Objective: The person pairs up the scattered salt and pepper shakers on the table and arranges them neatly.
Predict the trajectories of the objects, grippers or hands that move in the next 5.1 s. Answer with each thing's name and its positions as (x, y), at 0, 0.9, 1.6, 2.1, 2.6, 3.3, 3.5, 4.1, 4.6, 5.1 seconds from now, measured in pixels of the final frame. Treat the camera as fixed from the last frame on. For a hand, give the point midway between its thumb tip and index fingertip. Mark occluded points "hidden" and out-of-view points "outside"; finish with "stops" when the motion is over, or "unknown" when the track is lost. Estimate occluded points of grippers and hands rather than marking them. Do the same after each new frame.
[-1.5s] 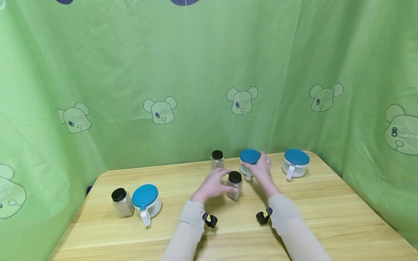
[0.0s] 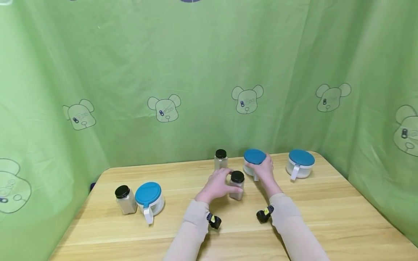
glass shaker with black cap: (236, 185) (236, 186) (236, 186) (234, 185) (233, 182) (228, 182) (225, 182) (219, 182) (215, 183) (209, 185)
white seasoning pot with blue lid: (254, 162) (254, 163) (255, 162) (256, 160) (254, 160) (254, 162) (254, 163) (253, 165) (250, 167) (247, 171)
left hand: (247, 179) (246, 179) (248, 181) (246, 178) (243, 176) (239, 174) (237, 175) (231, 175) (227, 177) (221, 178)

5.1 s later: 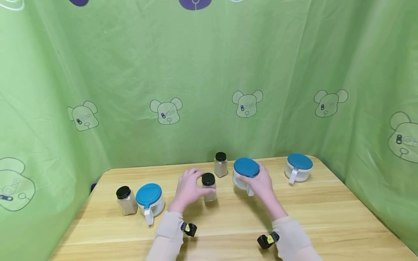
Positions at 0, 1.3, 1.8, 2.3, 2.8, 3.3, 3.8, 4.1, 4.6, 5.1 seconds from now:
glass shaker with black cap: (209, 187) (201, 192) (197, 194) (194, 194) stops
white seasoning pot with blue lid: (246, 173) (233, 184) (227, 187) (223, 190) (219, 193) (217, 195) stops
left hand: (221, 180) (213, 186) (209, 187) (207, 188) stops
right hand: (256, 168) (244, 178) (238, 181) (234, 184) (231, 187) (228, 189) stops

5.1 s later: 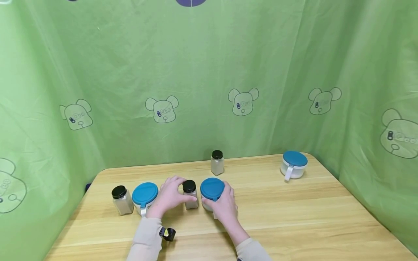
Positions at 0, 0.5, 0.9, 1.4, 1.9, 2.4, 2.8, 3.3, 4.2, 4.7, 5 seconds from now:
left hand: (203, 188) (203, 188) (203, 187) (200, 183) (200, 180) (209, 180) (220, 182) (231, 179) (240, 167) (238, 152) (235, 142)
right hand: (223, 188) (223, 188) (224, 184) (228, 179) (239, 174) (252, 171) (264, 169) (272, 164) (289, 155) (295, 150) (299, 150)

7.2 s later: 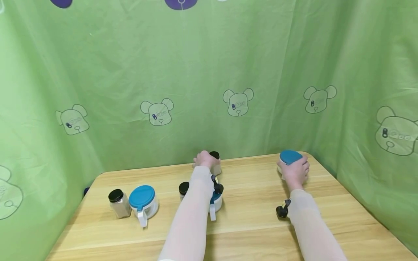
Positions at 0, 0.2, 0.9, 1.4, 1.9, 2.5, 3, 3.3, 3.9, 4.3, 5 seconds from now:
glass shaker with black cap: (216, 163) (215, 163) (216, 164) (216, 163) (219, 162) (222, 161) (227, 160) (231, 162) (237, 167) (242, 171) (245, 177)
white seasoning pot with blue lid: (291, 163) (290, 163) (291, 163) (291, 164) (291, 164) (291, 166) (289, 167) (287, 167) (285, 169) (285, 171) (284, 173)
left hand: (225, 159) (224, 159) (224, 161) (225, 160) (230, 158) (233, 155) (238, 156) (242, 157) (248, 162) (253, 165) (256, 171)
right hand: (301, 158) (301, 158) (302, 158) (302, 159) (302, 159) (302, 161) (300, 162) (298, 163) (296, 163) (295, 165) (295, 167)

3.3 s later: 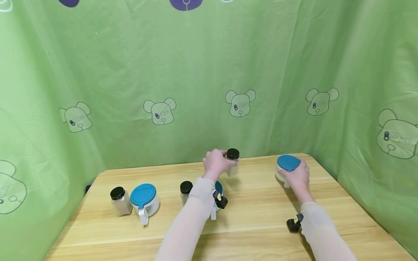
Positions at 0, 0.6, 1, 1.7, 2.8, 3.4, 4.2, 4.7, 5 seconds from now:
glass shaker with black cap: (233, 162) (239, 167) (244, 171) (247, 178) (251, 182) (252, 184) (253, 187) stops
white seasoning pot with blue lid: (288, 168) (286, 170) (286, 172) (286, 175) (286, 179) (282, 182) (280, 185) (280, 187) (278, 188)
left hand: (243, 158) (250, 162) (255, 166) (258, 172) (262, 176) (262, 178) (263, 181) stops
right hand: (299, 164) (297, 165) (296, 166) (296, 168) (296, 174) (292, 176) (290, 179) (289, 181) (288, 182)

